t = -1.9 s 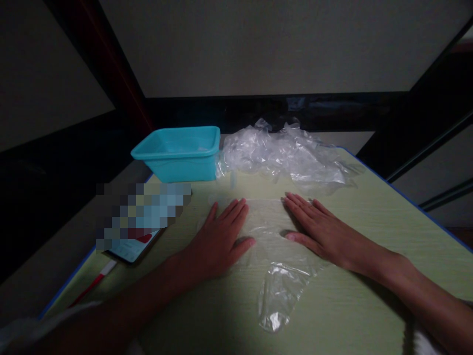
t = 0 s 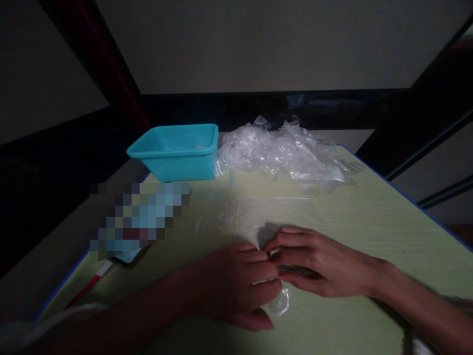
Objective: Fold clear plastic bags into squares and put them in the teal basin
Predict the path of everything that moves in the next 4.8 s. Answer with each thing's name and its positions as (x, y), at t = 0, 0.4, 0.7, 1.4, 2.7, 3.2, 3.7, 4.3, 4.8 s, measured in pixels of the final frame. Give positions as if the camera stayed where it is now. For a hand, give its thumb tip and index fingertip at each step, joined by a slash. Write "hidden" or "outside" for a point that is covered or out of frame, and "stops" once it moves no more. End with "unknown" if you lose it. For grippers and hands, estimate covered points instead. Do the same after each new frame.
left hand: (274, 324)/(268, 291) (272, 280)/(262, 285) (271, 279)/(258, 286) (270, 275)/(258, 284) (268, 277)/(259, 284) (269, 277)/(260, 284) (268, 276)/(260, 284) (261, 258)/(266, 227) (260, 254)/(262, 227)
right hand: (277, 278)/(272, 280) (279, 279)/(270, 277) (279, 288)/(266, 272) (277, 273)/(265, 268) (276, 268)/(264, 264) (276, 267)/(265, 264) (279, 273)/(267, 265) (273, 257)/(264, 213) (278, 276)/(257, 231)

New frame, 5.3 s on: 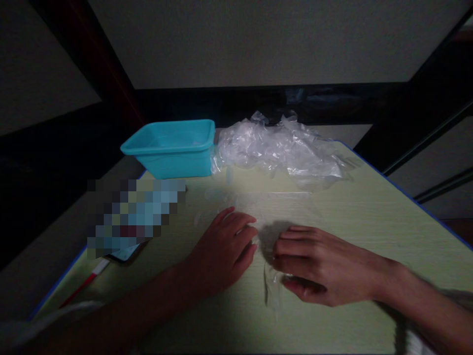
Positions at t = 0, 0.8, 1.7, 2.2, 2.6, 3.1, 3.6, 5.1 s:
left hand: (251, 241)/(258, 241) (258, 249)/(259, 257) (277, 291)/(288, 272) (272, 296)/(282, 263) (272, 294)/(281, 253) (269, 294)/(275, 245) stops
right hand: (281, 280)/(280, 278) (285, 242)/(270, 237) (295, 218)/(282, 207) (289, 223)/(281, 221) (284, 232)/(274, 223) (278, 257)/(264, 215) stops

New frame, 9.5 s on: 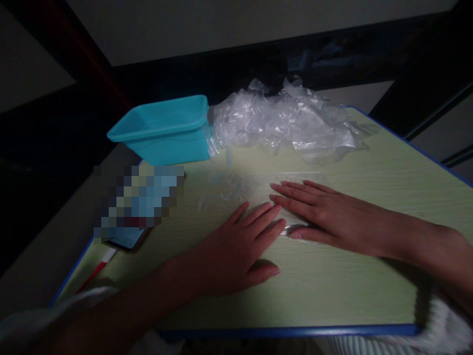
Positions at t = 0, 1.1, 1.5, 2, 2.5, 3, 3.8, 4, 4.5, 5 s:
left hand: (276, 273)/(283, 227) (277, 273)/(285, 225) (277, 260)/(276, 216) (266, 233)/(263, 200) unknown
right hand: (289, 235)/(270, 199) (289, 235)/(269, 197) (287, 233)/(271, 189) (288, 232)/(275, 187) (288, 233)/(274, 189) (289, 233)/(275, 188) (290, 233)/(274, 189) (290, 235)/(271, 191) (297, 255)/(275, 238) (300, 242)/(273, 239)

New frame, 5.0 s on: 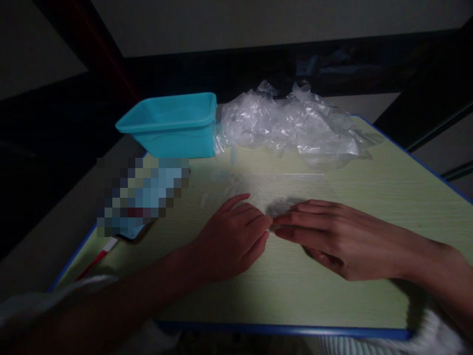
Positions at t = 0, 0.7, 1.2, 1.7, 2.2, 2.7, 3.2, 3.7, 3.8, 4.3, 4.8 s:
clear plastic glove: (268, 204) (269, 202) (266, 200) (273, 204) (278, 212) (278, 217) (278, 222) (281, 222) (282, 222) stops
left hand: (266, 229)/(267, 233) (264, 232)/(267, 234) (265, 237)/(271, 239) (259, 224)/(271, 222) (254, 218)/(264, 214) (253, 214)/(261, 205) (255, 218)/(264, 204) (261, 234)/(273, 208) (260, 237)/(271, 208) (252, 220)/(262, 192) (251, 224)/(262, 199)
right hand: (300, 243)/(274, 238) (308, 224)/(284, 221) (317, 212)/(299, 208) (316, 207)/(296, 201) (303, 219)/(287, 190) (300, 219)/(283, 190) (301, 221)/(283, 194) (297, 222)/(284, 190) (298, 221)/(285, 190) (301, 248)/(278, 207) (307, 302)/(281, 273)

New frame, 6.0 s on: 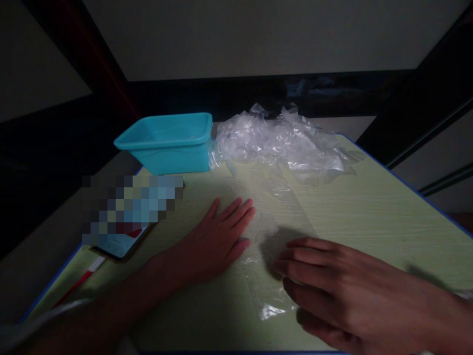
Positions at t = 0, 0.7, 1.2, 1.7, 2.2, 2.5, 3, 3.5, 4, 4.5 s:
clear plastic glove: (273, 234) (269, 224) (269, 220) (269, 217) (269, 222) stops
left hand: (245, 238)/(255, 213) (245, 235)/(258, 204) (250, 234)/(250, 229) (245, 227)/(245, 228) (241, 225)/(246, 227) (244, 234)/(254, 229) (242, 239)/(263, 218) (243, 233)/(258, 220) (248, 245)/(267, 218) (244, 229)/(255, 221)
right hand: (295, 317)/(301, 310) (295, 269)/(305, 279) (313, 253)/(304, 259) (314, 237)/(304, 234) (313, 230)/(292, 213) (300, 241)/(272, 221) (306, 242)/(272, 224) (301, 239)/(274, 224) (300, 240)/(276, 227) (303, 234)/(287, 231)

